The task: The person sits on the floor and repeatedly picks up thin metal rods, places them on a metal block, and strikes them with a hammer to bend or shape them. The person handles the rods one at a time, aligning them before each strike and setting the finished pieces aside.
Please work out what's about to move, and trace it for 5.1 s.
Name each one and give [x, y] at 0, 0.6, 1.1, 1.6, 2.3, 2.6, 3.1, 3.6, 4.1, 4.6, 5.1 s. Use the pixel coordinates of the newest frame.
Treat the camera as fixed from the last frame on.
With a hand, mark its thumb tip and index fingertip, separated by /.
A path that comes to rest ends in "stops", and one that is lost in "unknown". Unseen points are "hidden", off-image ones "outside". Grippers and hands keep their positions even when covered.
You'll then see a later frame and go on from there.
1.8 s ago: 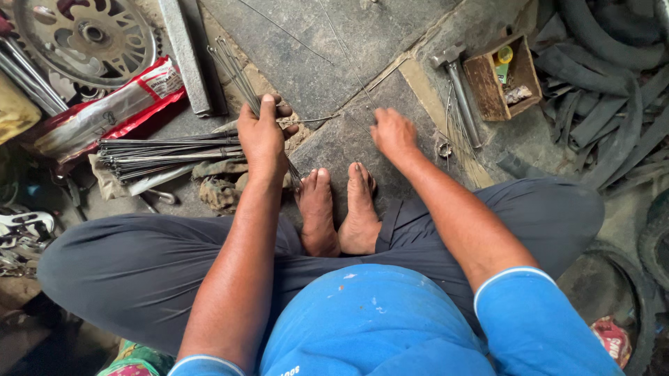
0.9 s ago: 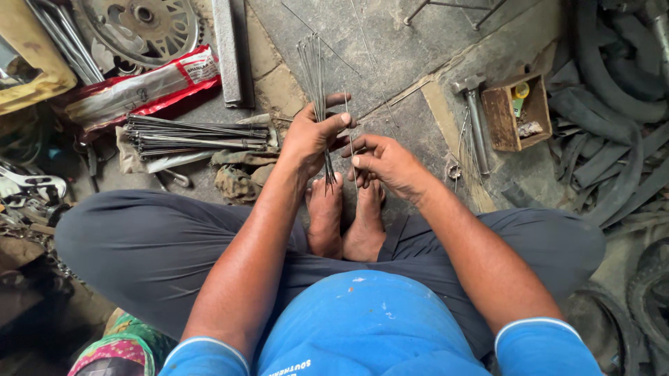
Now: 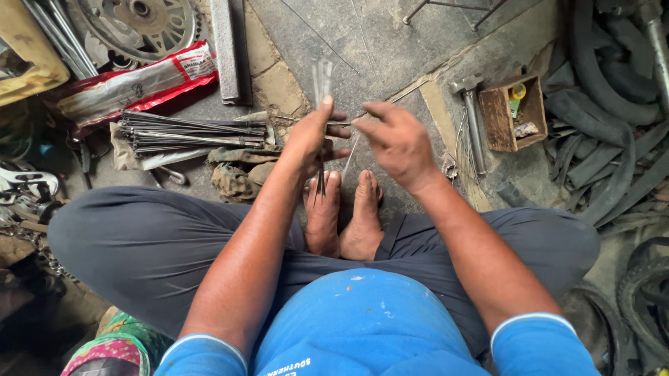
bundle of thin metal spokes: [322, 127] [224, 90] [277, 94] [304, 109] [295, 104] [309, 110] [307, 112] [347, 134] [358, 138] [365, 139] [367, 138]
pair of thin metal spokes: hidden hidden hidden hidden hidden [405, 144] [397, 144] [399, 103] [406, 104] [417, 102] [424, 103]
thin metal spoke: [310, 121] [305, 119] [344, 106] [351, 158] hidden hidden hidden hidden hidden hidden hidden
left hand: [328, 98]/[343, 115] [234, 75]/[237, 77] [304, 88]/[299, 80] [336, 106]/[331, 87] [319, 97]/[320, 91] [331, 103]/[333, 101] [329, 105]/[333, 102] [371, 140]/[371, 140] [385, 151]/[382, 150] [388, 158]/[389, 151] [386, 164]/[391, 150]
right hand: [367, 128]/[359, 119] [329, 125]/[331, 119] [351, 127]/[354, 128] [357, 172]/[349, 169] [422, 135]/[424, 129] [428, 165]/[426, 157] [420, 168]/[418, 162] [389, 131]/[380, 117] [401, 133]/[391, 118] [411, 126]/[403, 112] [415, 125]/[409, 111]

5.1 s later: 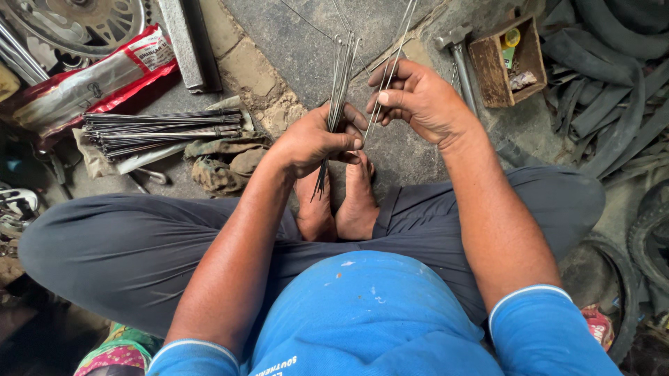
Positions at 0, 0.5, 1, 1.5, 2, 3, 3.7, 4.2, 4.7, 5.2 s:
bundle of thin metal spokes: [333, 117] [334, 116] [337, 116] [338, 112] [338, 111] [343, 106] [344, 107] [321, 95] [290, 90] [282, 96]
pair of thin metal spokes: [389, 71] [387, 66] [389, 68] [390, 69] [389, 70] [389, 68] [387, 67] [421, 47] [433, 50] hidden
left hand: [356, 142]/[361, 127] [358, 137]/[359, 123] [357, 140]/[364, 120] [358, 138]/[366, 118] [359, 133]/[366, 115] [365, 132]/[377, 112] [365, 132]/[373, 112] [341, 109]/[357, 87] [311, 90]/[315, 81] [291, 85]/[301, 84]
right hand: [381, 97]/[374, 81] [376, 94]/[371, 80] [380, 92]/[377, 78] [381, 86]/[378, 76] [378, 85]/[380, 73] [383, 78]/[384, 73] [377, 78]/[383, 71] [392, 62]/[397, 52] [411, 73]/[411, 65] [423, 71]/[424, 64]

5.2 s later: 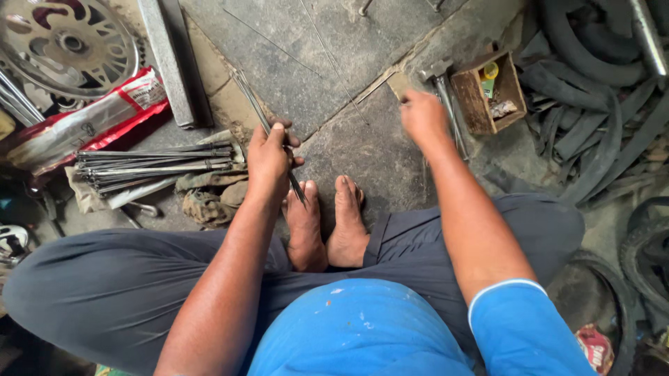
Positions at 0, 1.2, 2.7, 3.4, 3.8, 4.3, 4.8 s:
thin metal spoke: [272, 44] outside [283, 231] hidden hidden hidden hidden
thin metal spoke: [326, 50] [326, 50] [326, 50] [326, 50] [326, 50] [326, 50] [346, 85]
left hand: [278, 125]/[287, 123] [272, 124]/[281, 124] [307, 141]/[305, 117] [293, 128]/[297, 125] [290, 130]/[293, 130] [286, 118]/[292, 121] [295, 126]/[298, 128]
right hand: [404, 106]/[405, 99] [265, 33]/[268, 31] [325, 207]/[311, 200] [380, 147]/[379, 140] [381, 98]/[386, 94] [344, 76]/[349, 68] [348, 97]/[357, 91]

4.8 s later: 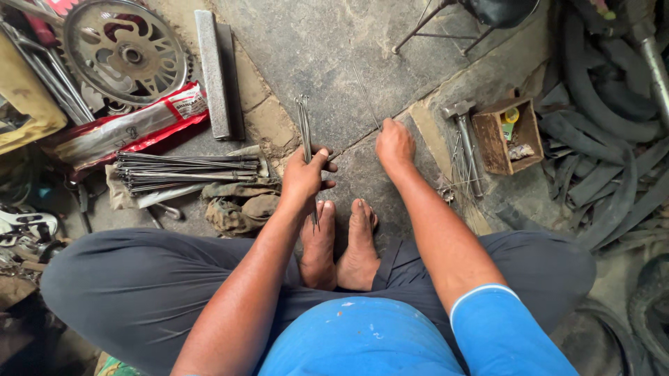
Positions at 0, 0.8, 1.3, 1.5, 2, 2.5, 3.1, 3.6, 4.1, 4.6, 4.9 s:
bundle of thin metal spokes: [309, 160] [312, 169] [322, 164] [322, 160] [320, 157] [323, 157] [325, 159] [326, 170] [364, 183] [387, 184] [384, 183]
thin metal spoke: [376, 118] [343, 210] [350, 209] [350, 204] [350, 201] [352, 201] [353, 203] [474, 168] hidden hidden hidden
left hand: [324, 150]/[326, 152] [335, 169]/[336, 154] [349, 172]/[350, 154] [349, 168]/[349, 149] [348, 166]/[347, 148] [350, 168]/[348, 145] [349, 168]/[349, 146] [347, 164]/[347, 166] [385, 181]/[384, 181] [408, 183]/[404, 183] [403, 185]/[400, 185]
right hand: [374, 127]/[383, 122] [349, 247]/[346, 238] [350, 216]/[342, 209] [351, 211]/[341, 205] [350, 207]/[342, 203] [351, 208]/[344, 206] [352, 208]/[346, 206] [474, 177]/[471, 166] [482, 200]/[506, 189] [470, 204]/[471, 200] [460, 202]/[462, 204]

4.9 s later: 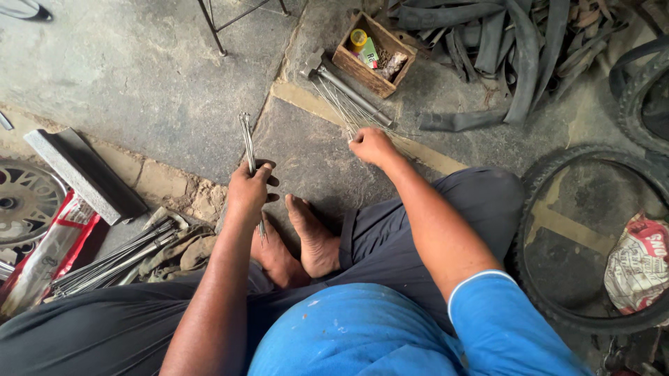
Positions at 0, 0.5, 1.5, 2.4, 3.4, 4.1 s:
bundle of thin metal spokes: [253, 173] [249, 177] [253, 174] [257, 171] [263, 176] [274, 168]
small metal ring: [353, 141] [332, 167] stops
loose bunch of thin metal spokes: [345, 107] [341, 109] [345, 108] [343, 108] [385, 85] hidden
left hand: [270, 165]/[272, 165] [264, 167]/[267, 167] [269, 164]/[272, 166] [271, 168]/[274, 167] [278, 177]/[279, 176] [289, 170]/[288, 172]
right hand: [350, 144]/[355, 144] [336, 137]/[357, 111] [358, 129]/[364, 116] [356, 125]/[359, 117] [383, 107]/[378, 112] [350, 109]/[346, 111]

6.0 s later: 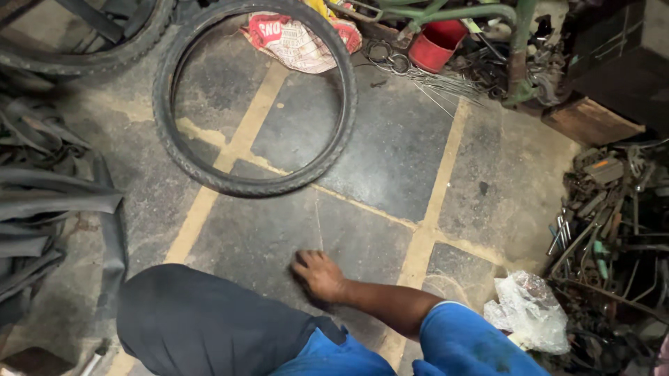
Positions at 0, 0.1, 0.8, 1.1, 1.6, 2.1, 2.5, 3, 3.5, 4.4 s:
right hand: [303, 276]/[295, 263] [299, 278]/[293, 266] outside outside outside outside outside outside outside outside

